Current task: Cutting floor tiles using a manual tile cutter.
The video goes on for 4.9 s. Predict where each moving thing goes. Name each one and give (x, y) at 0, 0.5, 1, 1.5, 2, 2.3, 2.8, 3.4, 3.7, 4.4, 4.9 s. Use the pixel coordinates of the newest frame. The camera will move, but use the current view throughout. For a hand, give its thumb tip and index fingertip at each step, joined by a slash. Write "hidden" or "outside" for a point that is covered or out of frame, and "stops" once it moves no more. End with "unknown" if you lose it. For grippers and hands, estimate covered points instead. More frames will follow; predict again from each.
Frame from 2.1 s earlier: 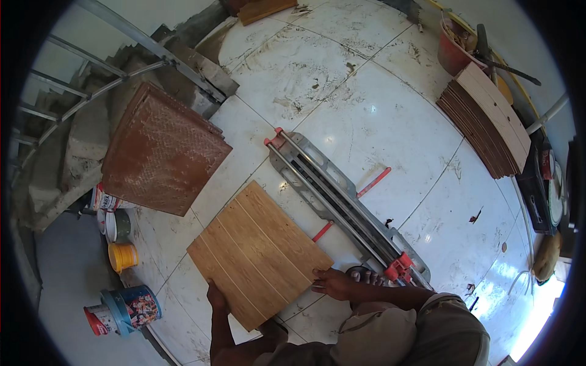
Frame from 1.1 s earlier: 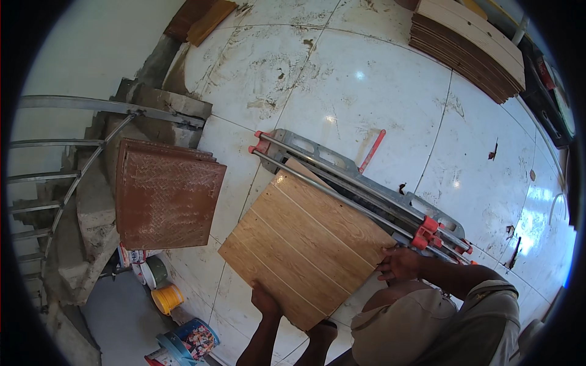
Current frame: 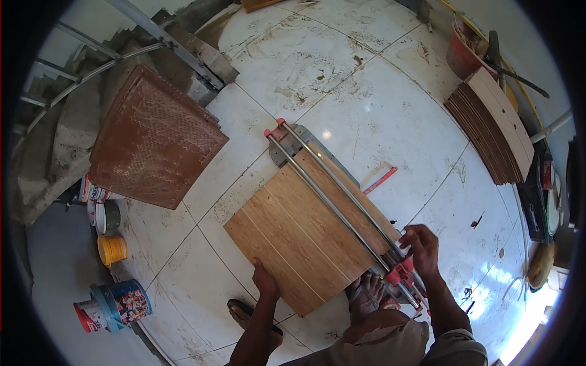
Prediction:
wood-grain floor tile: (309, 230) (316, 217) (322, 210) (329, 206) (331, 201) (332, 202) (332, 201) (330, 200) (331, 200) (335, 199) (334, 205)
left hand: (254, 259)/(265, 258) (269, 247)/(276, 246) (280, 241)/(281, 240) (288, 235)/(285, 235) (293, 233)/(289, 230) (293, 233)/(288, 229) (293, 232)/(290, 227) (291, 233)/(289, 228) (292, 232)/(290, 227) (290, 229)/(286, 224) (278, 226)/(280, 222)
right hand: (409, 232)/(404, 232) (382, 213)/(397, 206) (386, 209)/(403, 204) (394, 204)/(410, 200) (399, 196)/(412, 195) (399, 195)/(411, 195) (398, 195)/(411, 195) (397, 194)/(410, 194) (397, 191)/(410, 195) (392, 189)/(406, 191) (388, 189)/(402, 191)

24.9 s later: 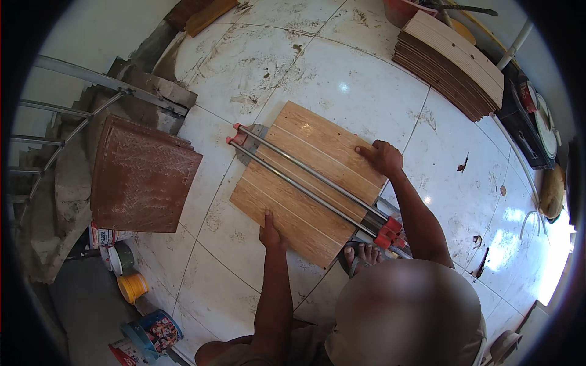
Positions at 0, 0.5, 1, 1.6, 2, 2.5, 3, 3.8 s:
red tile cutter carriage with handle: (388, 233) (388, 233) (388, 233) (388, 233) (388, 233) (388, 233) (390, 233) (362, 210)
right hand: (358, 149)/(374, 152) (358, 149)/(373, 154) (353, 149)/(368, 151) (355, 149)/(371, 152) (355, 149)/(370, 152) (369, 152)/(384, 143) (441, 267)/(444, 276) (422, 256)/(426, 256)

